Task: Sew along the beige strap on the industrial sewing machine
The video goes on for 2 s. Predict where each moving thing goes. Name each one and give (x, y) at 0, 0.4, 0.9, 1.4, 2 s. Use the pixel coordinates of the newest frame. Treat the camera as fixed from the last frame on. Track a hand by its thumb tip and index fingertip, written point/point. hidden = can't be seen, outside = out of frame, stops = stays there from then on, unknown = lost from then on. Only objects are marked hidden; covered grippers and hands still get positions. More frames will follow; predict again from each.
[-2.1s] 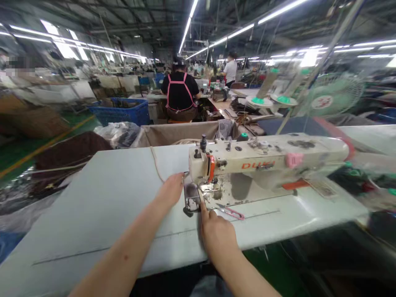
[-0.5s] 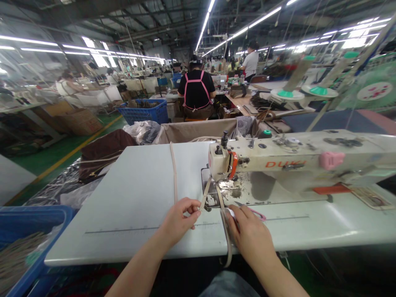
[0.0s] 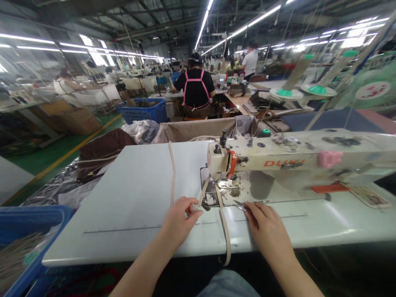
pink thread snips: (244, 207) (242, 206) (241, 205) (243, 207) (280, 190)
beige strap: (173, 186) (167, 184) (171, 183) (172, 184) (175, 166)
left hand: (198, 210)/(198, 205) (194, 201)/(194, 204) (196, 204)/(198, 202) (195, 205)/(197, 202) (172, 191)/(174, 182)
right hand: (246, 210)/(246, 203) (245, 211)/(245, 203) (245, 212)/(245, 203) (248, 214)/(246, 206) (286, 189)/(277, 187)

